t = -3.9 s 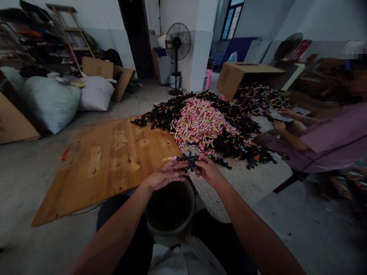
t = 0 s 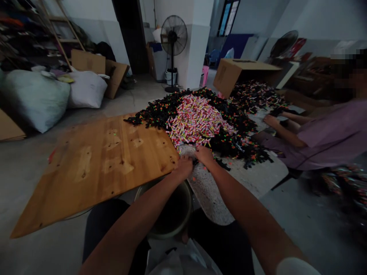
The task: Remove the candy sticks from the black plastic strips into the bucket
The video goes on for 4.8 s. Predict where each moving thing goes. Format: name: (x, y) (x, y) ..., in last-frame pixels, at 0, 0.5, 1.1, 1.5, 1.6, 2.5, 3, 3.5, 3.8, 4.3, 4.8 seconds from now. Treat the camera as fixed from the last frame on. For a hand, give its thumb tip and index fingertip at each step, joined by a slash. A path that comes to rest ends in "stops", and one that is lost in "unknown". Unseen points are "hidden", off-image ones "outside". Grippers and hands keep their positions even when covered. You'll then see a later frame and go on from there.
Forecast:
black plastic strip with colored tips: (188, 163) (185, 161) (188, 160) (187, 159) (189, 159) (179, 161) hidden hidden hidden hidden hidden
black plastic strip: hidden hidden hidden hidden hidden hidden (203, 162) (193, 162) (178, 160) (180, 164) (181, 165)
left hand: (193, 164)/(192, 162) (189, 155)/(190, 155) (187, 151)/(194, 151) (186, 151)/(194, 151) (187, 152)/(194, 151) (184, 158)/(189, 165) (187, 177)/(182, 176) unknown
right hand: (196, 152)/(196, 152) (202, 171)/(202, 169) (195, 171)/(195, 169) (196, 170)/(197, 170) (196, 170)/(197, 170) (195, 167)/(192, 168) (203, 167)/(206, 166) (196, 154)/(195, 158) (195, 150)/(198, 151) (192, 154)/(192, 155) (194, 162)/(194, 158)

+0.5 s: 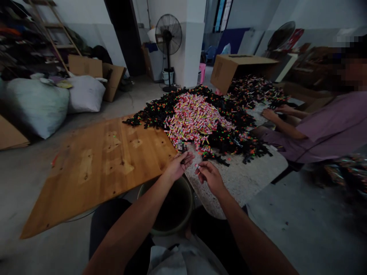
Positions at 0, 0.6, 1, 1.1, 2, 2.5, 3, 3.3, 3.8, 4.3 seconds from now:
black plastic strip: hidden hidden hidden hidden hidden (202, 159) (192, 159) (177, 158) (178, 162) (180, 163)
left hand: (188, 153)/(188, 153) (185, 149)/(192, 149) (183, 149)/(192, 148) (184, 149)/(192, 148) (182, 156)/(188, 163) (186, 175)/(182, 174) unknown
right hand: (200, 167)/(200, 166) (193, 167)/(193, 166) (194, 167)/(195, 167) (194, 167)/(195, 167) (193, 164)/(191, 166) (203, 164)/(206, 163) (194, 152)/(194, 156) (194, 147)/(197, 148) (190, 152)/(190, 152) (192, 159)/(192, 156)

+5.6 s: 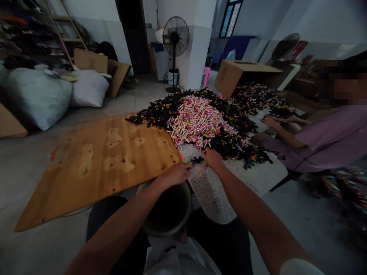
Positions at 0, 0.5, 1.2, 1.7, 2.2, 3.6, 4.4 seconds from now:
black plastic strip: (197, 160) (199, 161) (197, 166) (196, 168) (190, 178) hidden hidden
black plastic strip: hidden hidden hidden hidden hidden (212, 163) (205, 168)
left hand: (191, 171)/(193, 171) (197, 164)/(197, 160) (204, 169)/(203, 171) (204, 170)/(202, 175) (205, 175)/(203, 177) (210, 168)/(214, 162) (206, 176)/(207, 174)
right hand: (202, 153)/(205, 152) (209, 159)/(208, 157) (205, 162)/(205, 160) (205, 163)/(205, 164) (205, 168)/(205, 169) (211, 157)/(212, 157) (212, 170)/(213, 170)

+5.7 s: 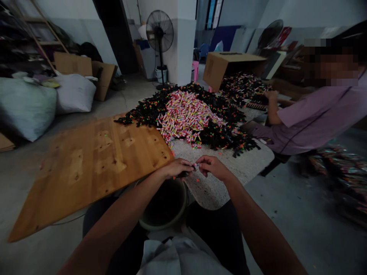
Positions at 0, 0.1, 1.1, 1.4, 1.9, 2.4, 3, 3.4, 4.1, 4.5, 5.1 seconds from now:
black plastic strip: hidden hidden (205, 153) (190, 166) (186, 168) (183, 162) (185, 164) (185, 165) (183, 169) hidden hidden
pink candy stick: hidden hidden hidden hidden hidden (194, 158) (192, 160) (191, 162) (190, 170) hidden hidden
left hand: (196, 170)/(194, 172) (196, 171)/(193, 174) (183, 164)/(185, 162) (186, 169)/(189, 164) (189, 172)/(186, 168) (189, 165)/(189, 159) (191, 169)/(190, 166) (192, 170)/(191, 168) (189, 175)/(190, 170) (178, 179)/(179, 177) (184, 165)/(187, 160)
right hand: (199, 166)/(198, 165) (199, 167)/(197, 166) (205, 156)/(206, 155) (191, 169)/(190, 169) (197, 144)/(200, 145) (194, 153)/(195, 158) (193, 159)/(192, 159) (193, 161)/(192, 162) (192, 171)/(189, 172) (213, 143)/(219, 139) (197, 163)/(196, 155)

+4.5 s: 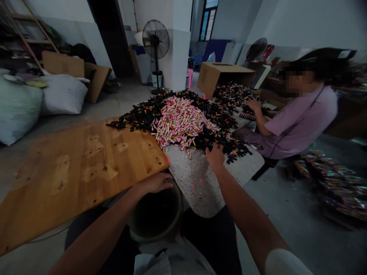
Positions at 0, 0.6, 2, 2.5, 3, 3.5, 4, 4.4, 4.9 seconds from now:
black plastic strip: hidden (190, 163) (173, 165) (173, 167) (169, 177) (161, 190) hidden hidden hidden
left hand: (172, 186)/(174, 184) (179, 171)/(182, 165) (174, 166)/(176, 168) (176, 168)/(177, 172) (178, 175)/(177, 178) (170, 182)/(171, 186) (168, 186)/(160, 194) (173, 183)/(174, 177) (182, 178)/(185, 169)
right hand: (208, 149)/(213, 144) (192, 169)/(191, 161) (177, 168)/(175, 163) (180, 167)/(179, 167) (178, 168)/(179, 169) (169, 174)/(170, 174) (178, 166)/(179, 171) (194, 165)/(198, 162) (193, 169)/(194, 165)

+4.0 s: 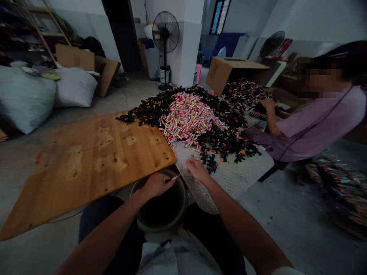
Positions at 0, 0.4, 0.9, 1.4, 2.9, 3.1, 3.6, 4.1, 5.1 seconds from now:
black plastic strip: hidden (199, 158) (194, 161) (183, 164) (181, 168) (181, 170) (179, 171) hidden hidden
black plastic strip: hidden hidden hidden hidden hidden hidden hidden (207, 166) (198, 172)
left hand: (175, 181)/(167, 188) (179, 178)/(180, 172) (188, 174)/(191, 166) (185, 168)/(188, 163) (184, 172)/(187, 168) (184, 174)/(187, 171) (184, 174)/(184, 173) (181, 177)/(182, 176) (192, 158)/(187, 158)
right hand: (185, 162)/(186, 167) (200, 162)/(204, 160) (199, 166)/(200, 162) (190, 158)/(190, 160) (188, 165)/(186, 162) (189, 166)/(186, 164) (187, 172)/(185, 170) (206, 167)/(214, 165) (192, 153)/(191, 152)

